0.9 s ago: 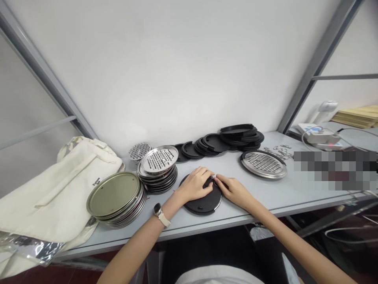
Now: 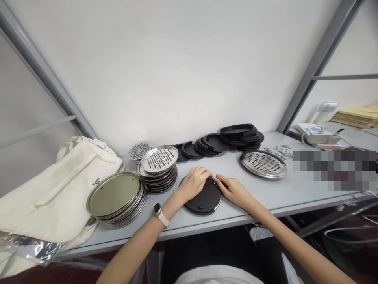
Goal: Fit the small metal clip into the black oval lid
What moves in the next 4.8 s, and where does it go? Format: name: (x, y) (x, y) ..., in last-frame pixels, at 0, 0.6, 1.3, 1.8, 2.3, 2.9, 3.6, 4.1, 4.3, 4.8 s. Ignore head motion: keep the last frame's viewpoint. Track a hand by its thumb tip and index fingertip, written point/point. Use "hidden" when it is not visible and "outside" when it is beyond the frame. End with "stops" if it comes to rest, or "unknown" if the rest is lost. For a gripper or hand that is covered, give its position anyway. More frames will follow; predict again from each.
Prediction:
left hand: (208, 177)/(213, 178) (209, 178)/(215, 178) (211, 179)/(209, 178) (211, 184)/(206, 183) (210, 183)/(209, 180) (211, 183)/(215, 178) (211, 183)/(216, 179) (211, 183)/(218, 178) (209, 181)/(218, 177) (211, 184)/(218, 178)
right hand: (216, 180)/(218, 187) (215, 181)/(214, 180) (218, 178)/(217, 182) (217, 179)/(217, 185) stops

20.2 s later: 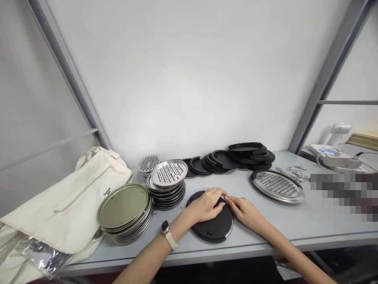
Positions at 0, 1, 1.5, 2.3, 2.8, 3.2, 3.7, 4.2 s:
right hand: (225, 198)/(225, 209) (226, 199)/(224, 208) (227, 199)/(225, 206) (226, 199)/(225, 206) (227, 199)/(229, 208) (226, 199)/(227, 207) (227, 198)/(232, 212) (226, 199)/(231, 212)

